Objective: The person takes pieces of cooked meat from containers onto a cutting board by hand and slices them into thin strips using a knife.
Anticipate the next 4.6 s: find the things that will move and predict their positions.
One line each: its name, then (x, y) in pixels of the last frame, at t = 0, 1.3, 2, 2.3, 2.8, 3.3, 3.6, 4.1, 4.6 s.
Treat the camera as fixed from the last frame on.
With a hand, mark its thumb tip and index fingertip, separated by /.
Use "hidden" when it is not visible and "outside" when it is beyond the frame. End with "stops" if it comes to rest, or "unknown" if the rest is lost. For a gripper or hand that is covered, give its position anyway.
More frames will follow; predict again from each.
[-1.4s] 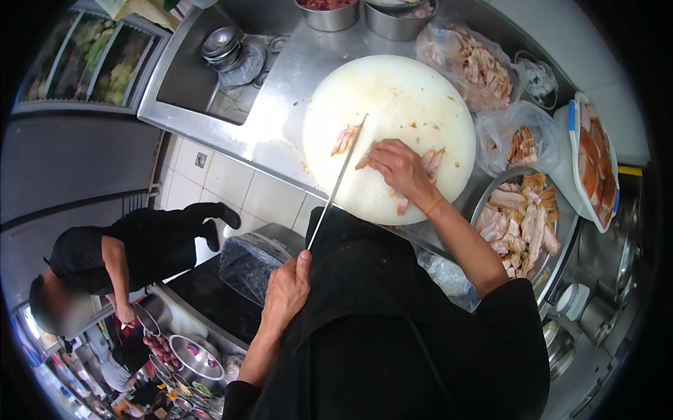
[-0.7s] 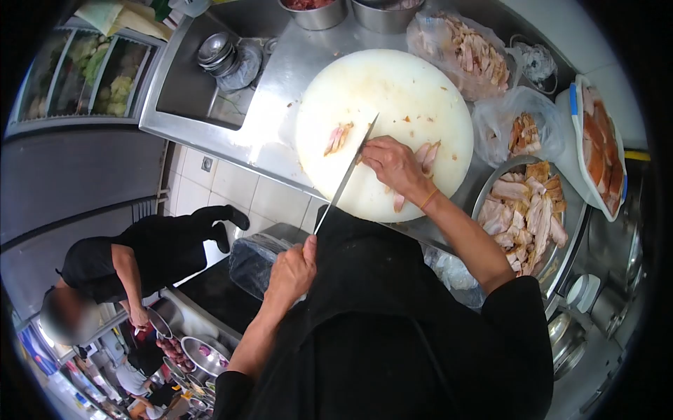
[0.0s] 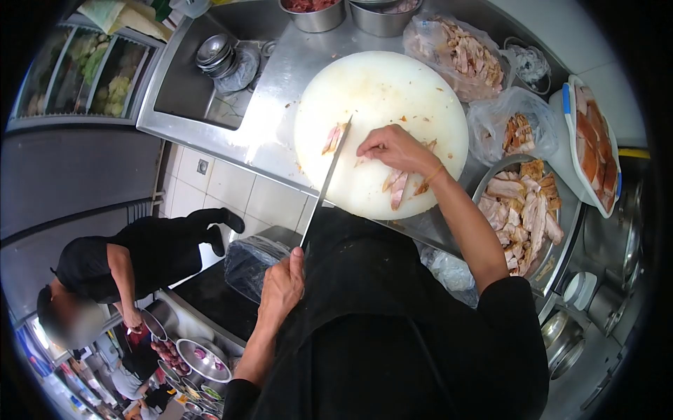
large steel knife: (325, 187) (343, 191) (331, 190) (335, 194) (338, 198) (338, 200) (348, 175) (339, 190) (337, 189)
long pale meat piece: (390, 181) (393, 176) (363, 159) (358, 161) (360, 160) (362, 158) (363, 156) (353, 146) (353, 146)
pink fatty meat piece: (399, 191) (399, 191) (399, 191) (399, 191) (399, 191) (399, 191) (399, 191) (395, 195) (368, 165)
left hand: (297, 248)/(297, 271) (302, 245)/(295, 266) (300, 248)/(299, 270) (303, 255)/(296, 276) (308, 259)/(300, 280) (302, 261)/(296, 282) (316, 227)/(309, 250) (305, 245)/(299, 267) (305, 248)/(300, 271)
right hand: (366, 152)/(360, 149) (408, 173)/(395, 163) (369, 153)/(366, 141) (369, 156)/(369, 153) (369, 157)/(367, 153) (371, 155)/(367, 153) (373, 156)/(368, 151) (398, 198)/(393, 188) (374, 166)/(369, 155)

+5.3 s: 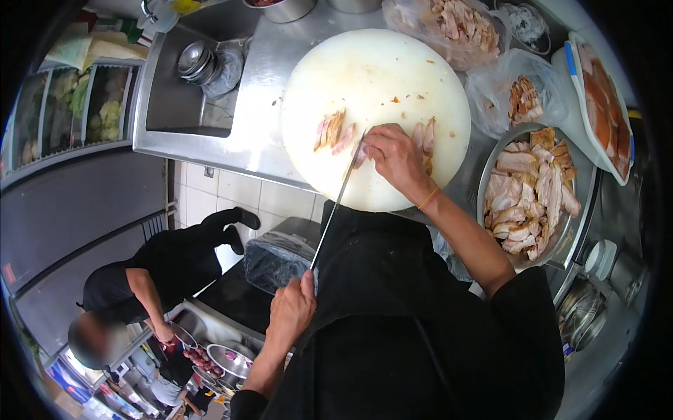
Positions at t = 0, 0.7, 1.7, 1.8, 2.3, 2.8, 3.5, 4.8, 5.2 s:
large steel knife: (338, 202) (351, 175) (343, 188) (342, 190) (345, 206) (351, 200) (363, 190) (355, 172) (351, 183)
pink fatty meat piece: (361, 154) (363, 145) (353, 141) (353, 141) (353, 141) (353, 141) hidden hidden hidden
pink meat piece: (417, 136) (417, 136) (374, 158) (372, 156) (371, 161) (370, 159) (375, 153) hidden hidden
narrow pink meat piece: (429, 135) (429, 135) (429, 135) (429, 135) (429, 135) (429, 135) (429, 135) (429, 135) (398, 153)
brown meat skin scrap: (428, 165) (428, 165) (428, 165) hidden hidden hidden (418, 173) (379, 157) hidden
left hand: (310, 271)/(304, 289) (322, 239)/(314, 256) (312, 253)/(309, 273) (312, 255)/(308, 275) (316, 274)/(310, 293) (319, 269)/(315, 289) (324, 249)/(319, 268) (318, 241)/(311, 261) (316, 246)/(312, 265)
right hand: (371, 149)/(367, 142) (374, 146)/(372, 145) (372, 164)/(367, 151) (379, 157)/(373, 147) (380, 153)/(375, 150) (381, 153)/(376, 152) (429, 179)/(421, 170) (408, 153)/(405, 146) (408, 151)/(400, 151)

